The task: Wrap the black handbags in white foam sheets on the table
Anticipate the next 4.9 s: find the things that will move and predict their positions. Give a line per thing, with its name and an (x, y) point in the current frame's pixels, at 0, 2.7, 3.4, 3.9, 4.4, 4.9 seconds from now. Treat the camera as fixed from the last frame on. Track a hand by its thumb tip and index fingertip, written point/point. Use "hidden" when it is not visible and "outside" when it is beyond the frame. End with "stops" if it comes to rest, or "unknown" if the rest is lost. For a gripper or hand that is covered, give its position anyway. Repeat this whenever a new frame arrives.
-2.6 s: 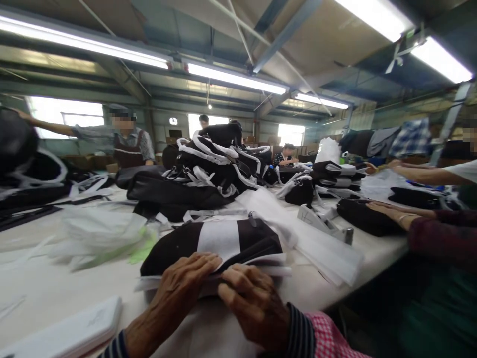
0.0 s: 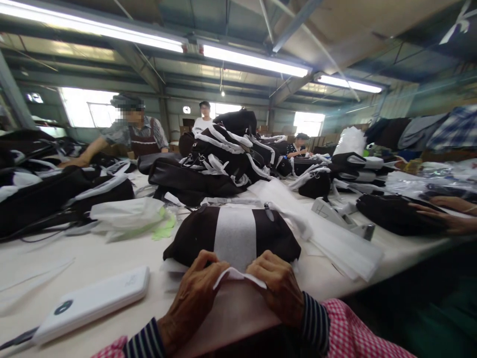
white foam wrapping strip: (235, 249) hidden hidden (234, 238) stops
right hand: (250, 276)/(249, 282) (354, 212)/(355, 215) (377, 233)/(396, 247) (244, 225)/(253, 226) (217, 241)/(229, 231) (219, 243)/(230, 237)

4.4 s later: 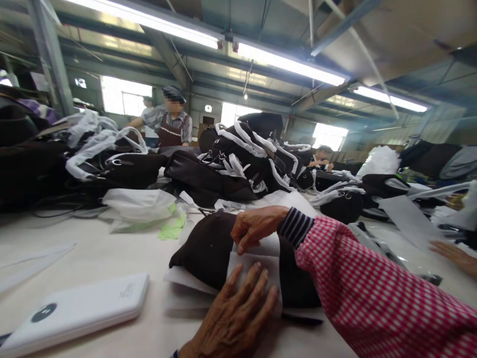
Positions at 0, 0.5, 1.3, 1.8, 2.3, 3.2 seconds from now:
left hand: (261, 314)/(276, 292) (253, 309)/(276, 292) (259, 312)/(277, 293) (261, 304)/(276, 293) unknown
right hand: (236, 264)/(250, 251) (241, 271)/(251, 261) (239, 270)/(250, 258) (239, 259)/(239, 259) (235, 262)/(244, 242) (234, 256)/(240, 230)

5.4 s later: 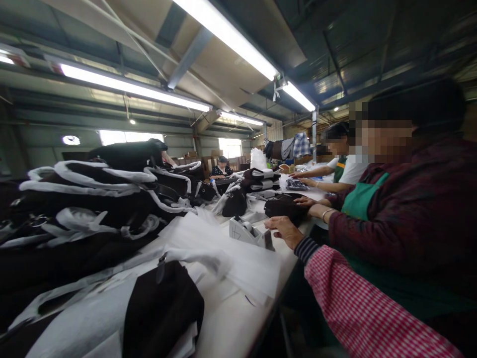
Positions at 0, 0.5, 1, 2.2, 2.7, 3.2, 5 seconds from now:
black handbag: hidden hidden outside outside outside outside (96, 342)
white foam wrapping strip: hidden hidden outside outside outside outside (104, 329)
right hand: (265, 225)/(268, 229) (271, 239)/(281, 245) (192, 272)/(212, 273) outside/(98, 353) outside/(117, 325) (101, 352)/(106, 305) (141, 321)/(123, 323)

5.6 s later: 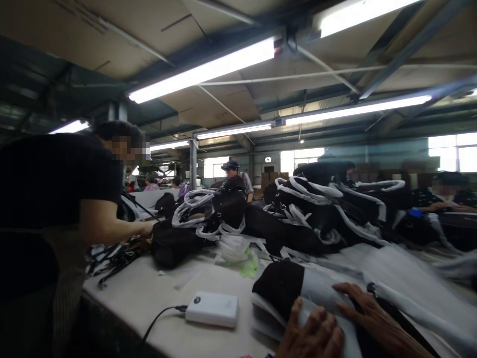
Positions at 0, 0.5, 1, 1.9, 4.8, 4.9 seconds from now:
black handbag: (320, 310) (321, 313) (324, 305) (330, 319) (320, 325) (323, 327)
white foam wrapping strip: (325, 303) (327, 312) (326, 297) (324, 317) (327, 335) (327, 334)
left hand: (341, 353)/(338, 334) outside/(349, 329) (350, 344)/(342, 305) (295, 317)/(303, 300) unknown
right hand: (345, 312)/(335, 297) (356, 292)/(346, 280) (355, 304)/(348, 303) (334, 325)/(323, 307) outside outside

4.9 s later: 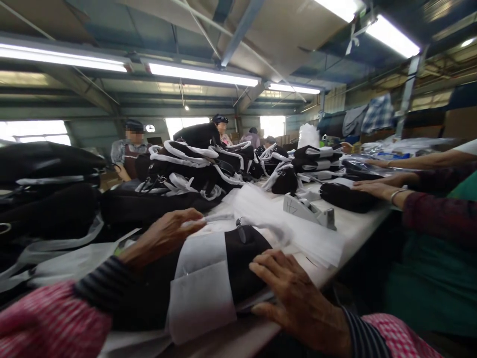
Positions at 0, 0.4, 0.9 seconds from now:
black handbag: (198, 278) (217, 278) (213, 280)
white foam wrapping strip: (201, 281) (221, 291) (213, 284)
right hand: (257, 292)/(250, 267) (267, 292)/(255, 286) (267, 308)/(259, 290)

